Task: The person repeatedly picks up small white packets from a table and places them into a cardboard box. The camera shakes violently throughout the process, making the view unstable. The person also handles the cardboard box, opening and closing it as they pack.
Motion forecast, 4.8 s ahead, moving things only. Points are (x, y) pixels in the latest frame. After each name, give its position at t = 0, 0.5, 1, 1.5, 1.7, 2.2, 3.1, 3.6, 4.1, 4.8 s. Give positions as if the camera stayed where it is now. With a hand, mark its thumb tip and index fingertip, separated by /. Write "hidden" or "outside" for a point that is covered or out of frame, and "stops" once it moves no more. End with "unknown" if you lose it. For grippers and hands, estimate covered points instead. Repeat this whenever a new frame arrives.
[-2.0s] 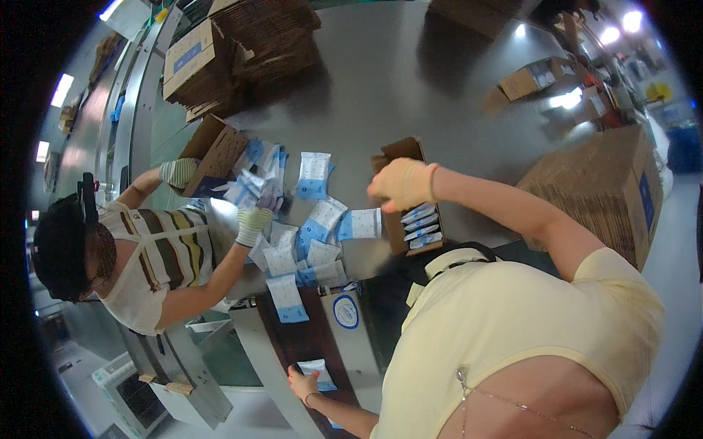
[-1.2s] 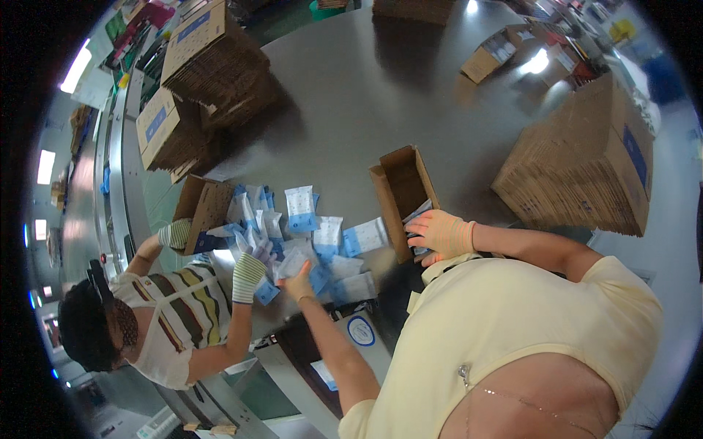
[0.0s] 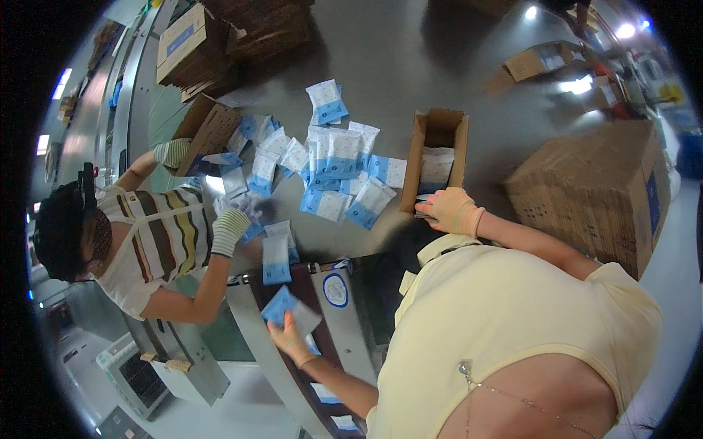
open cardboard box: (436, 162) (439, 162) (436, 162) (440, 164) (432, 165) (404, 166) (433, 170) (422, 180) (433, 177) (425, 179)
bunch of white and blue packets: (290, 312) (274, 264) (326, 209) (378, 209) (371, 204) (406, 154) (423, 189) (429, 201) (439, 198) (430, 205)
bunch of white and blue packets: hidden hidden hidden hidden hidden hidden hidden hidden (284, 291) (316, 203)
left hand: (288, 311)/(280, 310) (270, 257)/(265, 252) (332, 213)/(313, 203) (371, 218)/(368, 188) (372, 222)/(354, 192) (417, 179)/(395, 145) (419, 190)/(413, 152) (373, 238)/(366, 227) (284, 294)/(266, 290) (323, 197)/(310, 201)
right hand: (432, 224)/(423, 209) (432, 225)/(426, 211) (430, 226)/(425, 211) (425, 177)/(424, 176) (426, 153)/(422, 144) (409, 220)/(410, 204) (430, 171)/(430, 162) (420, 186)/(422, 183) (430, 183)/(437, 181) (428, 184)/(427, 185)

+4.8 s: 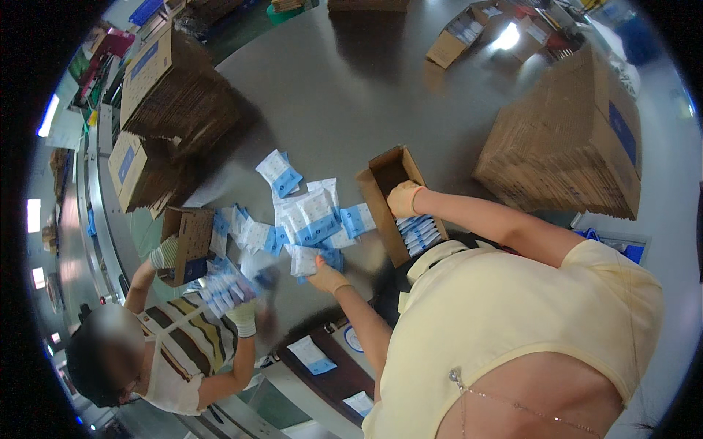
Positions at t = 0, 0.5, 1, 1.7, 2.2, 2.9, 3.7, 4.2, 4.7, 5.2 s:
open cardboard box: (402, 204) (399, 208) (395, 207) (384, 213) (408, 195) (483, 69) stops
cardboard box with blue label: (617, 126) (617, 126) (617, 126) (617, 126) (617, 126) (617, 126) (601, 80) (436, 206) (388, 226) (374, 186)
bunch of white and blue packets: (415, 227) (414, 232) (410, 233) (409, 216) (409, 204) hidden hidden hidden hidden hidden
bunch of white and blue packets: (312, 261) (298, 225) (332, 199) (382, 177) (398, 170) hidden hidden hidden hidden hidden
left hand: (316, 255)/(306, 262) (312, 227)/(301, 225) (344, 216)/(324, 193) (398, 182)/(384, 169) (403, 223)/(371, 207) (447, 117)/(432, 100) (536, 44)/(530, 46) (380, 259)/(383, 257) (361, 243)/(354, 244) (377, 218)/(363, 207)
right hand: (407, 208)/(407, 209) (403, 214)/(405, 211) (399, 217)/(400, 212) (378, 228)/(376, 225) (432, 223)/(438, 228) (443, 122)/(429, 124) (612, 173)/(650, 162) (471, 244)/(473, 231) (426, 252)/(417, 244) (451, 237)/(452, 209)

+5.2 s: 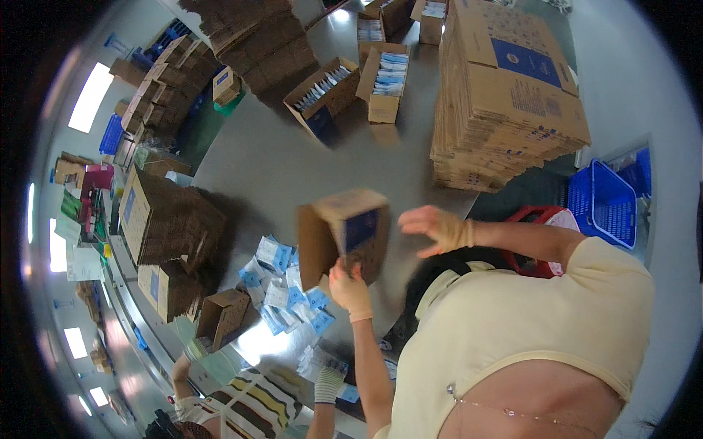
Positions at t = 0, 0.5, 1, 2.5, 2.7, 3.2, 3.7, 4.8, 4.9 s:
cardboard box with blue label: (343, 239) (377, 245) (371, 240) (375, 226) (370, 231) (366, 228) (356, 236) stops
bunch of white and blue packets: hidden hidden hidden (330, 321) (342, 310) (318, 278) (316, 276) (388, 267) (388, 264)
left hand: (357, 264)/(341, 260) (366, 258)/(367, 256) (370, 256)/(352, 263) (344, 324)/(330, 332) (354, 318)/(336, 323) (338, 287)/(311, 287) (342, 280)/(311, 275) (381, 243)/(383, 246) (378, 243)/(378, 234)
right hand: (421, 255)/(404, 233) (420, 273)/(417, 268) (426, 265)/(424, 264) (423, 252)/(420, 249) (419, 254)/(417, 252) (416, 253)/(415, 250) (404, 264)/(400, 262) (400, 268)/(400, 266) (402, 261)/(399, 260)

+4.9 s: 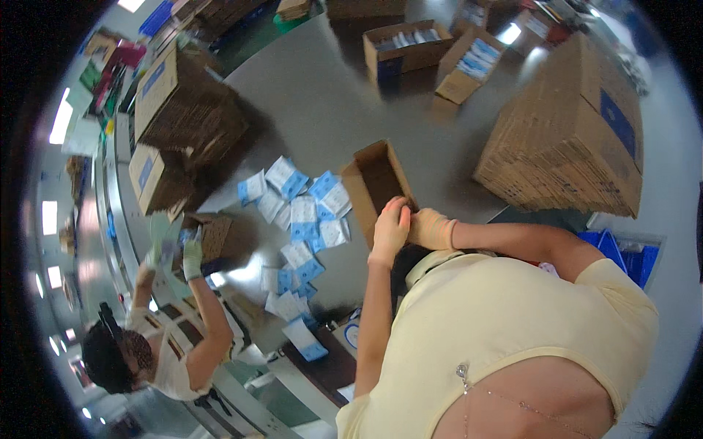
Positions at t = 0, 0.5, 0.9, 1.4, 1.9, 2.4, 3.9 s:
cardboard box with blue label: (379, 192) (385, 193) (383, 193) (381, 192) (373, 197) (370, 188) (401, 204)
bunch of white and blue packets: (398, 233) (402, 221) (400, 221) (398, 222) (392, 224) (387, 229) (422, 236)
bunch of white and blue packets: hidden (323, 356) (302, 313) (325, 275) (325, 225) (383, 180) (416, 216)
left hand: (403, 208)/(405, 201) (282, 347)/(277, 346) (301, 312)/(295, 309) (332, 291)/(310, 273) (334, 238)/(306, 225) (401, 194)/(380, 172) (296, 308)/(289, 308)
right hand: (416, 236)/(413, 234) (425, 235)/(420, 233) (423, 234)/(420, 232) (423, 238)/(420, 235) (413, 241)/(409, 238) (403, 240)/(400, 233) (410, 211)/(407, 203)

